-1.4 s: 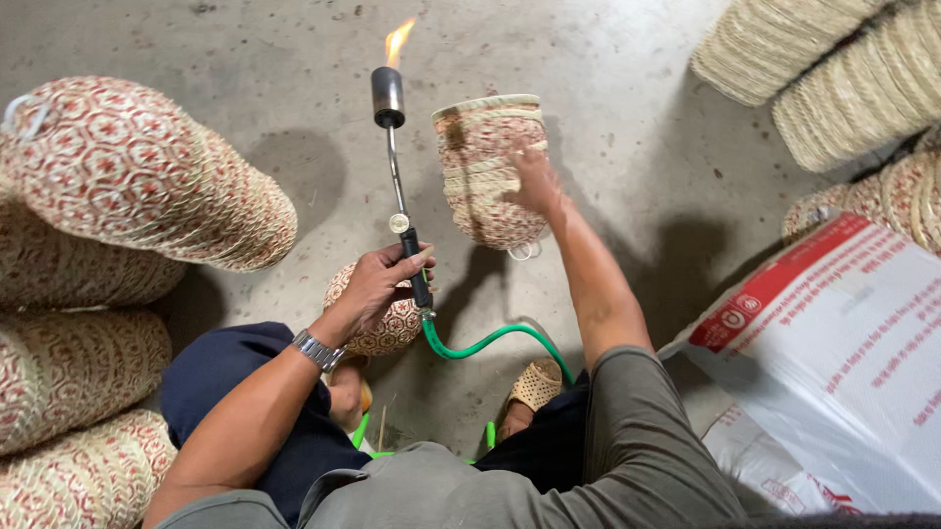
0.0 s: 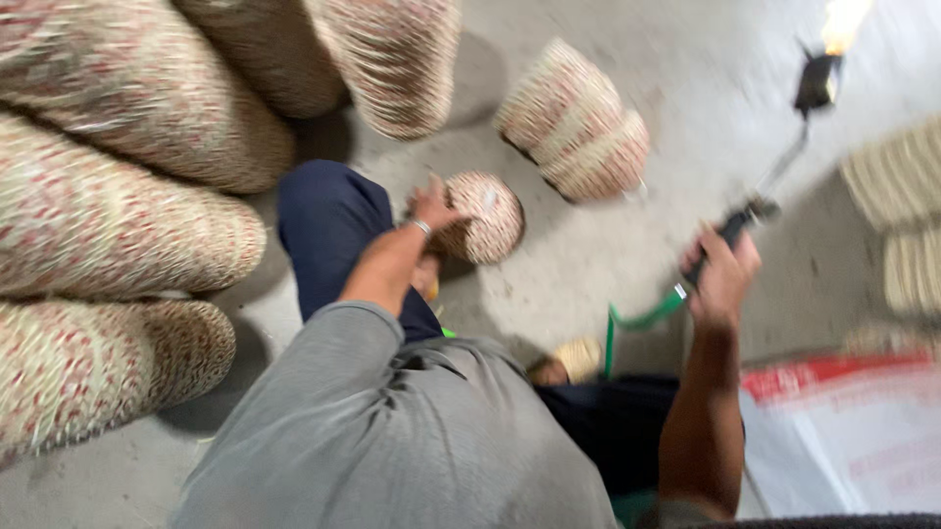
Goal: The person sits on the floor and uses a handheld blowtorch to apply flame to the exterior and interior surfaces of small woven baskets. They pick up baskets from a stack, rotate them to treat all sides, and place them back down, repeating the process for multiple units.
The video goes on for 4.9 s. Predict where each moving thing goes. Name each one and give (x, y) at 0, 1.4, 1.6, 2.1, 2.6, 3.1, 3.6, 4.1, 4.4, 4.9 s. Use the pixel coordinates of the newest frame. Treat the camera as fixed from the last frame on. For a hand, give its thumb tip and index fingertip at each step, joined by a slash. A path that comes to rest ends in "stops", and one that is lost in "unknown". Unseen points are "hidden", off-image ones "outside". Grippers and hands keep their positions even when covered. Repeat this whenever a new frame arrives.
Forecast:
blowtorch with green hose: (767, 194) (731, 163) (722, 168) (728, 151) (771, 175) (712, 164) (661, 159) (643, 159) (617, 167) (643, 171)
red-patterned woven basket with loop: (479, 217) (496, 226) (510, 205) (603, 183) (624, 194) (526, 12) outside outside outside outside
left hand: (475, 217)/(434, 166) (500, 194)/(495, 192) (507, 170)/(505, 165) (557, 154)/(556, 146) (532, 140)/(562, 149) outside/(435, 27) outside outside outside outside
right hand: (706, 226)/(710, 229) (689, 211)/(688, 218) (674, 213)/(680, 214) (680, 194)/(677, 190) (712, 215)/(723, 206) (680, 217)/(680, 228) (658, 212)/(664, 229) (644, 220)/(647, 234) (621, 227)/(618, 224) (651, 226)/(647, 244)

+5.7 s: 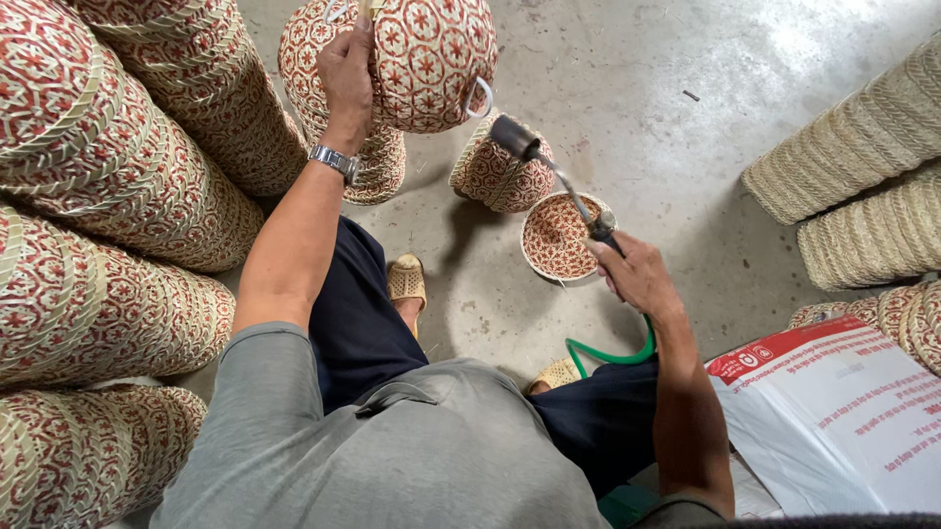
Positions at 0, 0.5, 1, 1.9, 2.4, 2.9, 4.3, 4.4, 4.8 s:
blowtorch with green hose: (579, 203) (594, 172) (574, 189) (591, 213) (635, 179) (637, 175) (606, 171) (610, 172) (641, 176)
red-patterned woven basket with loop: (429, 57) (447, 90) (473, 109) (451, 79) (461, 78) (463, 77) (444, 67) (442, 68) (467, 67)
left hand: (360, 25)/(376, 54) (411, 63)/(407, 93) (430, 102)/(445, 114) (380, 87)/(401, 75) (385, 49)/(395, 66) (399, 52)/(409, 66) (453, 108)/(454, 97) (464, 118)/(462, 107) (467, 152)/(481, 151)
right hand: (593, 243)/(599, 265) (608, 209)/(613, 234) (584, 222)/(592, 241) (604, 247)/(607, 269) (645, 219)/(646, 243) (650, 217)/(654, 243) (622, 212)/(632, 233) (622, 213)/(629, 226) (652, 217)/(666, 231)

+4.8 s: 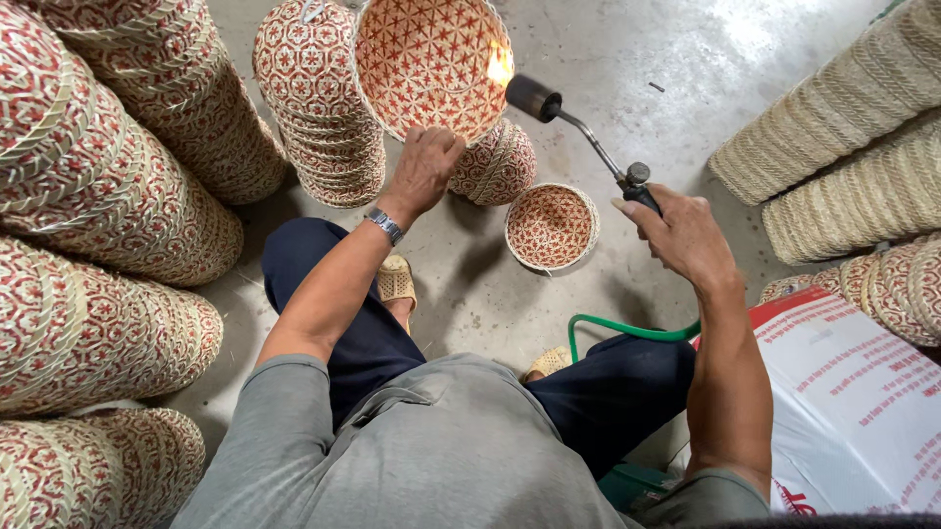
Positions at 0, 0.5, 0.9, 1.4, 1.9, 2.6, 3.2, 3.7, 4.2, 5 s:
blowtorch with green hose: (610, 163) (598, 117) (598, 137) (612, 125) (604, 121) (603, 139) (543, 172) (550, 168) (574, 192) (526, 170)
red-patterned woven basket with loop: (432, 66) (466, 95) (461, 99) (468, 115) (506, 156) (512, 204) (480, 153) (473, 145) (452, 114) (457, 110)
left hand: (440, 151)/(454, 150) (467, 185)/(472, 178) (469, 192)/(474, 181) (483, 202)/(492, 185) (543, 245)/(543, 206) (459, 178)/(467, 168) (433, 167)/(433, 163) (432, 171)/(422, 158) (416, 164)/(406, 149) (426, 162)/(409, 145)
right hand: (624, 203)/(638, 215) (606, 156)/(632, 178) (600, 175)/(617, 191) (593, 168)/(602, 188) (567, 161)/(592, 172) (590, 179)/(601, 183) (552, 214)/(568, 208) (560, 209)/(579, 216) (576, 229)/(593, 237) (529, 207)/(551, 212)

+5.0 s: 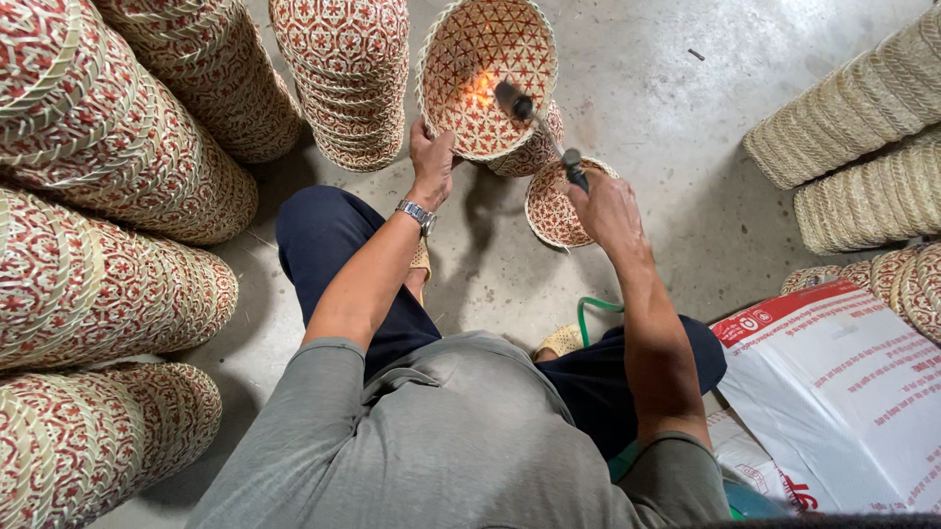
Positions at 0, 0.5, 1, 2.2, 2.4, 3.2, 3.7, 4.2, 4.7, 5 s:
blowtorch with green hose: (557, 145) (555, 155) (565, 152) (618, 154) (619, 155) (624, 149) (640, 158) (617, 169) (626, 156) (622, 169)
red-patterned woven basket with loop: (487, 76) (469, 62) (461, 61) (464, 57) (467, 63) (464, 89) (472, 90) (471, 105) (472, 109) (456, 72)
left hand: (451, 132)/(434, 112) (436, 118)/(412, 95) (431, 121)/(407, 98) (407, 78)/(407, 71) (403, 74)/(402, 67) (401, 69)/(398, 62) (434, 27)/(445, 19) (480, 68)/(486, 50) (430, 82)/(441, 73) (389, 64)/(400, 45)
right hand: (558, 185)/(580, 192) (559, 199)/(590, 213) (571, 192)/(591, 196) (616, 193)/(633, 223) (619, 191)/(635, 221) (629, 186)/(639, 214) (657, 201)/(658, 223) (630, 205)/(634, 232) (639, 188)/(642, 211) (635, 207)/(639, 232)

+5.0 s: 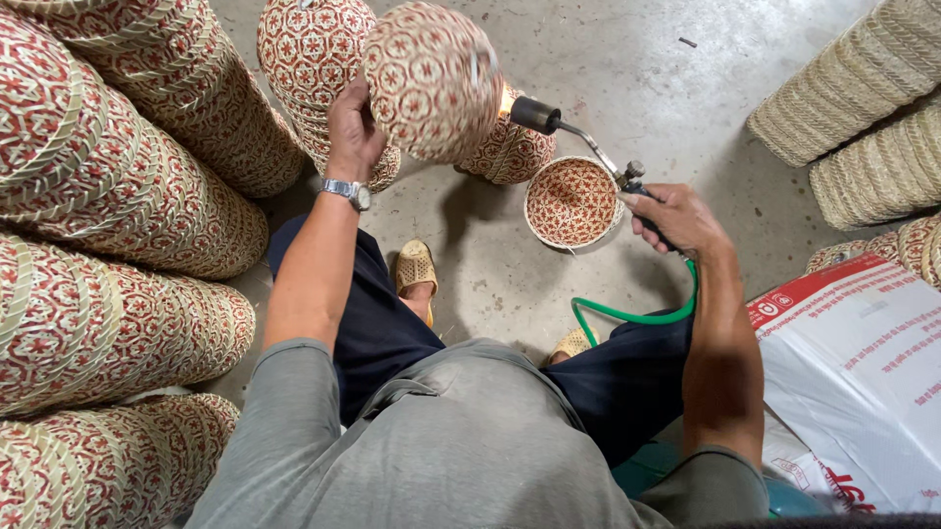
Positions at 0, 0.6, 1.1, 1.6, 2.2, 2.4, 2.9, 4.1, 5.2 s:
blowtorch with green hose: (607, 162) (634, 128) (641, 144) (649, 141) (662, 141) (669, 136) (697, 132) (708, 136) (557, 191)
red-patterned woven basket with loop: (432, 82) (445, 71) (311, 22) (310, 39) (311, 57) (320, 68) (303, 40) stops
red-patterned woven basket with loop: (573, 209) (573, 209) (573, 209) (573, 209) (573, 209) (573, 209) (580, 197) (535, 238) (505, 235)
red-patterned woven basket: (570, 201) (570, 201) (570, 201) (570, 201) (570, 201) (570, 201) (579, 188) (548, 214) (484, 254)
left hand: (368, 81)/(379, 61) (390, 74)/(386, 60) (237, 45)/(227, 31) (280, 49)/(218, 47) (311, 54)/(229, 30) (365, 56)/(318, 17) (545, 238)/(550, 213) (545, 282)/(541, 279) (500, 235)/(495, 253)
right hand: (624, 199)/(630, 223) (634, 166)/(632, 190) (640, 173)/(639, 199) (646, 173)/(642, 197) (653, 170)/(649, 193) (659, 167)/(652, 189) (679, 160)/(672, 175) (691, 166)/(692, 183) (513, 227)/(562, 213)

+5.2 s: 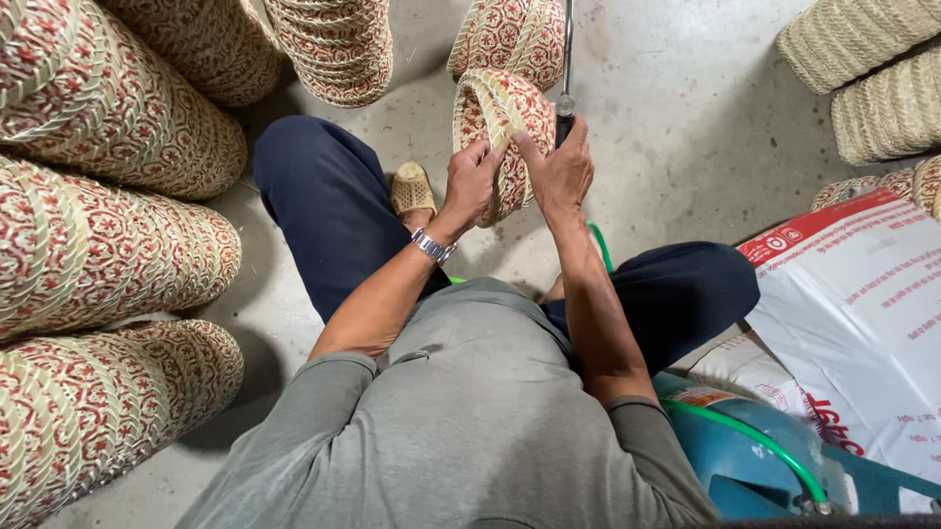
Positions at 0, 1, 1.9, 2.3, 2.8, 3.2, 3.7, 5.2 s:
blowtorch with green hose: (566, 96) (568, 128) (612, 117) (610, 117) (608, 123) (600, 131) (618, 113) (627, 108)
red-patterned woven basket with loop: (507, 144) (460, 79) (408, 22) (401, 11) outside outside outside outside
red-patterned woven basket: (479, 135) (547, 175) stops
left hand: (502, 145)/(496, 166) (419, 80)/(434, 72) outside/(332, 5) outside outside outside outside outside
right hand: (516, 136)/(570, 122) (563, 161)/(571, 162) (625, 154)/(633, 181) (622, 152)/(633, 180) (619, 159)/(629, 185) (608, 166)/(618, 192) (629, 150)/(636, 180) (646, 140)/(660, 180)

